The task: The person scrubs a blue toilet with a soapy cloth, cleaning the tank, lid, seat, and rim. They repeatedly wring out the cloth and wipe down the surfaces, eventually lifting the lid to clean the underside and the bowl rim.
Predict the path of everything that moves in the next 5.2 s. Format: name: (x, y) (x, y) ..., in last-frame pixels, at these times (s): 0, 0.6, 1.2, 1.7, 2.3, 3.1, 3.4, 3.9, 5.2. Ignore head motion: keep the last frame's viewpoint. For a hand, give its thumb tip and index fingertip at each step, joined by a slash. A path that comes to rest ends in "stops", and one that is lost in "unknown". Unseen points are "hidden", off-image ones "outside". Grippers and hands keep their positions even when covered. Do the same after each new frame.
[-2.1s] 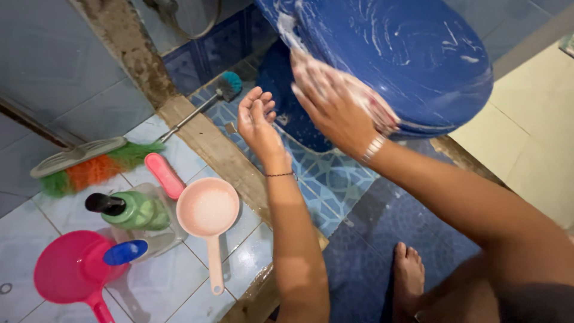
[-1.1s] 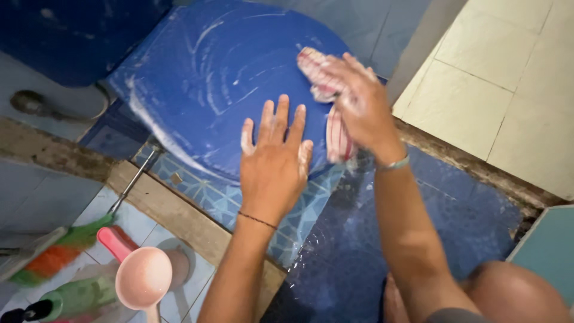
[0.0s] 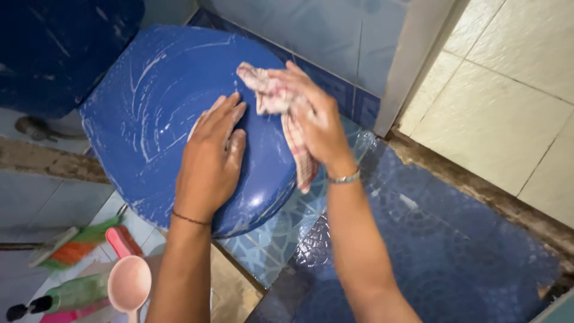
red and white checkered cloth: (282, 106) (284, 123) (278, 129) (265, 137) (260, 154) (272, 149) (254, 153) (248, 161) (239, 172)
left hand: (241, 134)/(242, 104) (240, 131)/(239, 99) (237, 125)/(235, 102) (234, 165)/(224, 133) (205, 169)/(206, 149) (261, 153)/(249, 132) (215, 146)/(213, 136) (286, 159)/(256, 127) (259, 185)/(248, 146)
right hand: (294, 101)/(275, 84) (294, 121)/(275, 109) (292, 132)/(269, 114) (278, 144)/(257, 128) (276, 167)/(258, 144) (281, 162)/(273, 150) (274, 184)/(259, 157) (275, 152)/(267, 142) (283, 127)/(279, 126)

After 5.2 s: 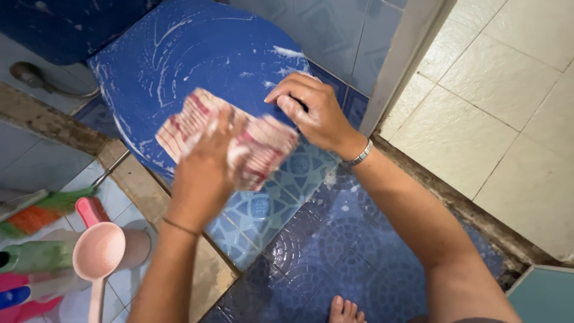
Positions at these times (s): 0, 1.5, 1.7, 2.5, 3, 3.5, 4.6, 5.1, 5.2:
red and white checkered cloth: (229, 139) outside outside hidden hidden hidden hidden hidden hidden
left hand: (246, 155)/(241, 117) outside outside unknown
right hand: (279, 98)/(275, 98) (184, 7)/(204, 3) outside unknown

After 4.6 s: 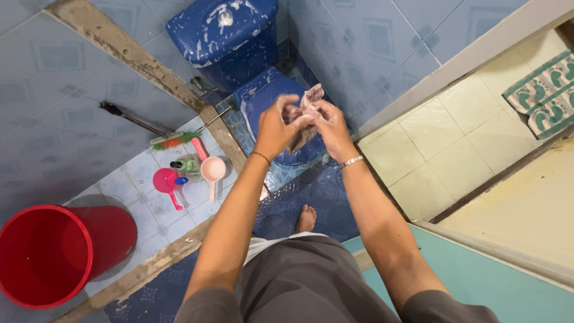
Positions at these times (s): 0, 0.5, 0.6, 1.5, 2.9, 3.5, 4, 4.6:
red and white checkered cloth: (305, 115) (302, 115) (307, 119) (300, 125) (305, 107) (305, 116) (257, 105) (238, 131)
left hand: (306, 119)/(295, 102) (304, 117)/(301, 104) (301, 119)/(302, 106) (239, 98)/(239, 94) (279, 90)/(287, 78) (294, 108)/(288, 106) (251, 111)/(249, 104) (226, 131)/(226, 126)
right hand: (309, 109)/(304, 107) (309, 114)/(302, 111) (310, 114)/(304, 111) (365, 110)/(360, 108) (327, 136)/(330, 126) (315, 119)/(321, 104) (271, 119)/(275, 87) (247, 127)/(254, 120)

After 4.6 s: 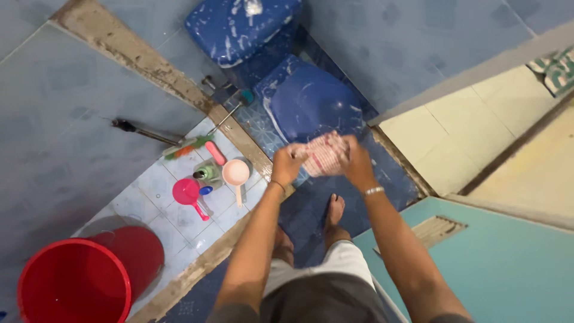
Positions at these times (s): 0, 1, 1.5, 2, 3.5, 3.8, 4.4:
red and white checkered cloth: (324, 154) (302, 114) (314, 125) (296, 137) (334, 140) (295, 148) (261, 117)
left hand: (309, 156)/(306, 149) (281, 158)/(281, 152) (276, 155)/(277, 151) (275, 159)/(276, 152) (291, 145)/(288, 133) (270, 153)/(269, 143) (250, 155)/(250, 148)
right hand: (337, 150)/(342, 142) (292, 123)/(294, 105) (309, 131)/(306, 117) (287, 151)/(286, 134) (323, 144)/(326, 135) (286, 157)/(284, 143) (256, 127)/(250, 115)

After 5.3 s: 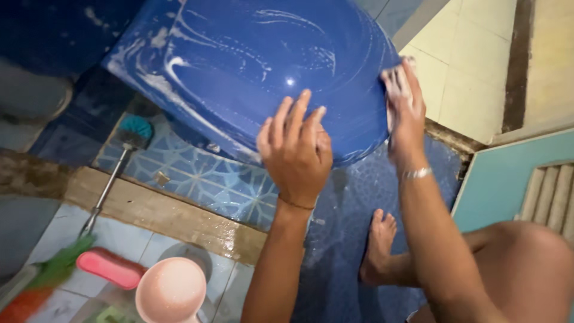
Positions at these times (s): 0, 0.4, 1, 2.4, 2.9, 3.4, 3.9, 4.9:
red and white checkered cloth: (395, 92) (412, 87) (403, 97) outside (346, 31) (301, 26) (319, 29) (350, 42)
left hand: (319, 127)/(320, 108) (317, 118)/(304, 102) (314, 114)/(299, 87) (315, 59)/(279, 40) (272, 64)/(244, 41) (261, 78)/(223, 58) (261, 87)/(226, 73) (347, 106)/(320, 110)
right hand: (397, 92)/(402, 64) (413, 82)/(414, 64) (390, 98)/(386, 75) (375, 37)/outside (336, 72)/(310, 38) (287, 64)/(256, 26) (318, 75)/(283, 45) (361, 79)/(335, 61)

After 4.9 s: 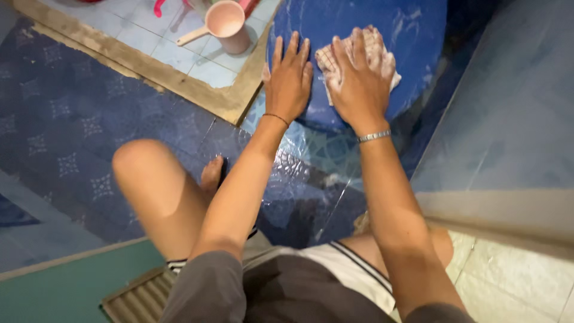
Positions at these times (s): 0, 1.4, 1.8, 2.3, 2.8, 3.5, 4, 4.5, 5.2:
red and white checkered cloth: (357, 61) (367, 81) (359, 103) (378, 51) (378, 101) (413, 87) (433, 72) (358, 40) outside
left hand: (309, 66)/(306, 43) (318, 68)/(323, 44) (321, 54)/(329, 29) (323, 44)/(336, 22) (325, 52)/(343, 30) (324, 48)/(340, 27) (319, 39)/(333, 14) (292, 21)/(305, 9) outside
right hand: (330, 77)/(336, 40) (338, 88)/(353, 54) (332, 111)/(347, 78) (341, 51)/(374, 21) (357, 86)/(388, 70) (392, 73)/(421, 58) (416, 63)/(440, 42) (351, 41)/(350, 18) outside

